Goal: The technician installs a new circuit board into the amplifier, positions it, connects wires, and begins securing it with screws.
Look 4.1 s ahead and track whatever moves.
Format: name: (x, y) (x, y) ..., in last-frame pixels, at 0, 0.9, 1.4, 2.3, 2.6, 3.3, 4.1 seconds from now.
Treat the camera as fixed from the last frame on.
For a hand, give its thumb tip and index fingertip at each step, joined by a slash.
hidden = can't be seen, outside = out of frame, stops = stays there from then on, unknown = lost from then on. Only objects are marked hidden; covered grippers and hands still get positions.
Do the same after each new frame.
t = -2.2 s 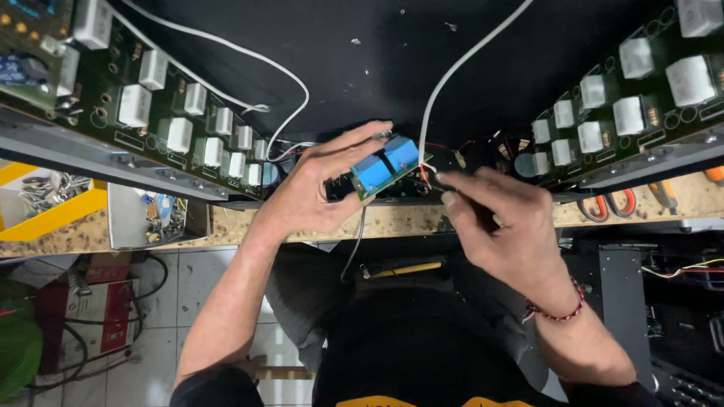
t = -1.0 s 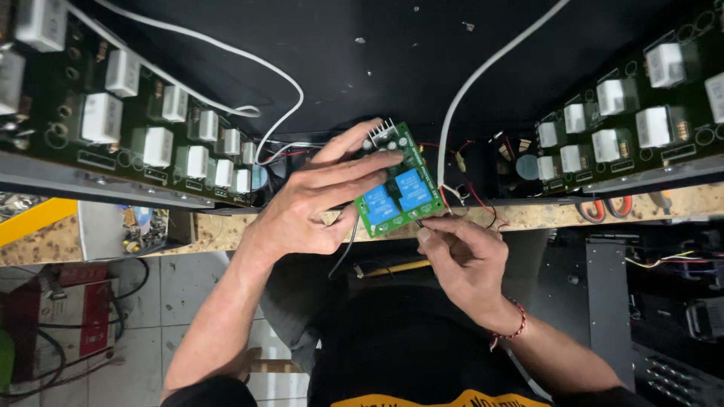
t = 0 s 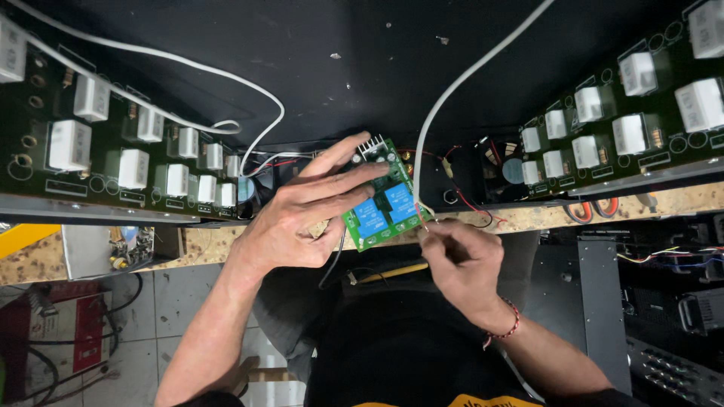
left hand: (338, 203)/(370, 202) (344, 201)/(375, 199) (346, 201)/(376, 201) (356, 228)/(386, 206) (399, 252)/(392, 175) (388, 249)/(373, 167) (386, 245)/(364, 164)

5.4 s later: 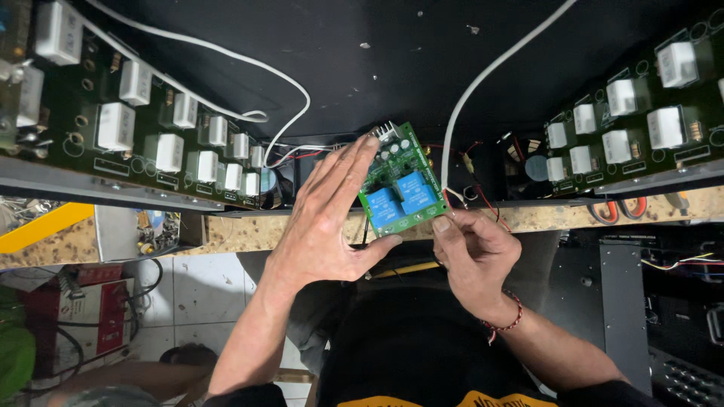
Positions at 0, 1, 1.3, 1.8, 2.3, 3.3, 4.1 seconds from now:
green circuit board with blue relays: (396, 182) (397, 181) (395, 180) (391, 181) (380, 176) (404, 149) (398, 145)
short black lead wire: hidden hidden hidden (421, 218) (408, 220) (402, 225) (413, 241)
left hand: (398, 233)/(372, 147) (396, 235)/(370, 146) (394, 235)/(369, 144) (388, 234)/(366, 144) (368, 223)/(382, 150) (395, 177)/(405, 137) (362, 169)/(383, 152)
right hand: (444, 223)/(440, 213) (439, 225)/(436, 222) (436, 224)/(432, 222) (431, 225)/(425, 219) (417, 233)/(413, 228) (411, 239)/(407, 239) (481, 177)/(479, 169)

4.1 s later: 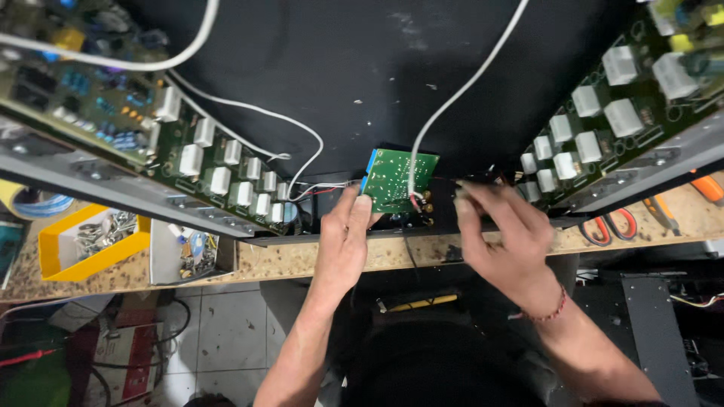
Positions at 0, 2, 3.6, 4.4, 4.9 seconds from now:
green circuit board with blue relays: (399, 180) (383, 195) stops
long thin black wire: hidden hidden hidden outside (356, 367)
left hand: (365, 195)/(383, 182) (309, 342)/(309, 343) unknown
right hand: (461, 196)/(457, 189) (360, 348)/(366, 349) (344, 370)/(324, 353) outside (456, 388)/(436, 366)

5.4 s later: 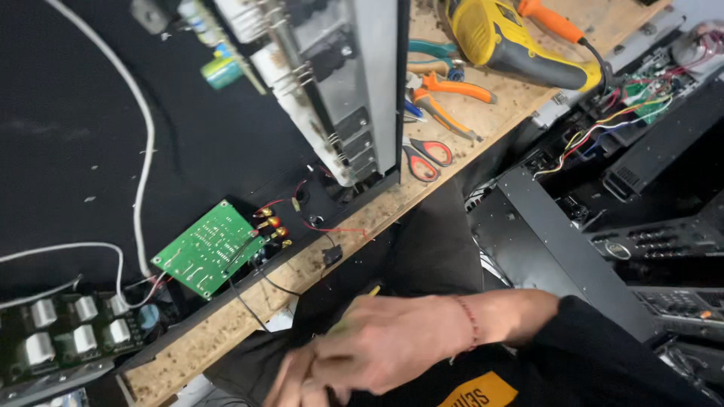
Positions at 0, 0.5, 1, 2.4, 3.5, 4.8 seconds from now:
red and black handled scissors: (421, 156) (422, 162) (443, 161) (319, 311) (334, 296) (335, 291)
long thin black wire: (286, 358) (314, 296) (239, 383) (210, 375) (217, 367) (216, 367)
left hand: (321, 364)/(334, 356) (318, 314)/(312, 284) (318, 315)/(319, 296) (290, 316)/(293, 318) (301, 305)/(294, 293) (294, 313)/(304, 304)
right hand: (323, 376)/(343, 372) (420, 168)/(438, 145) (445, 158)/(448, 139) (336, 322)/(320, 281) (353, 298)/(333, 278) (337, 341)/(327, 292)

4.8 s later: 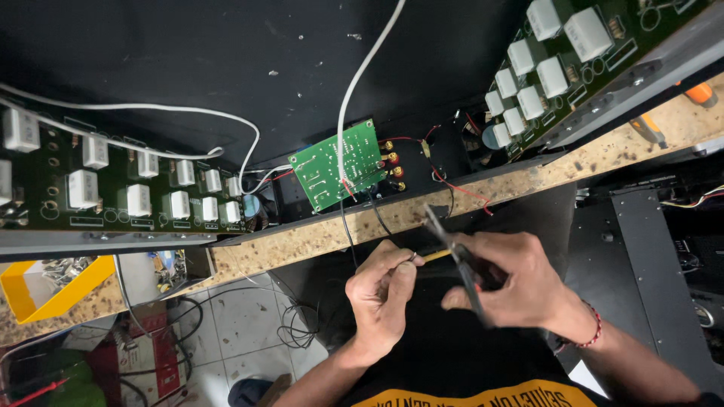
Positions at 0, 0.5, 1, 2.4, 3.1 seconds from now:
red and black handled scissors: (462, 260) (445, 269) (449, 274) hidden hidden
long thin black wire: (320, 283) (322, 286) (326, 287) (434, 261) (441, 263)
left hand: (406, 263)/(419, 259) (415, 263)/(423, 257) (416, 267)/(427, 267) (430, 263)/(442, 265) (435, 266)/(445, 285)
right hand: (443, 308)/(441, 254) (433, 305)/(449, 238) (437, 298)/(456, 251) (638, 65)/(653, 54) (476, 275)/(455, 257)

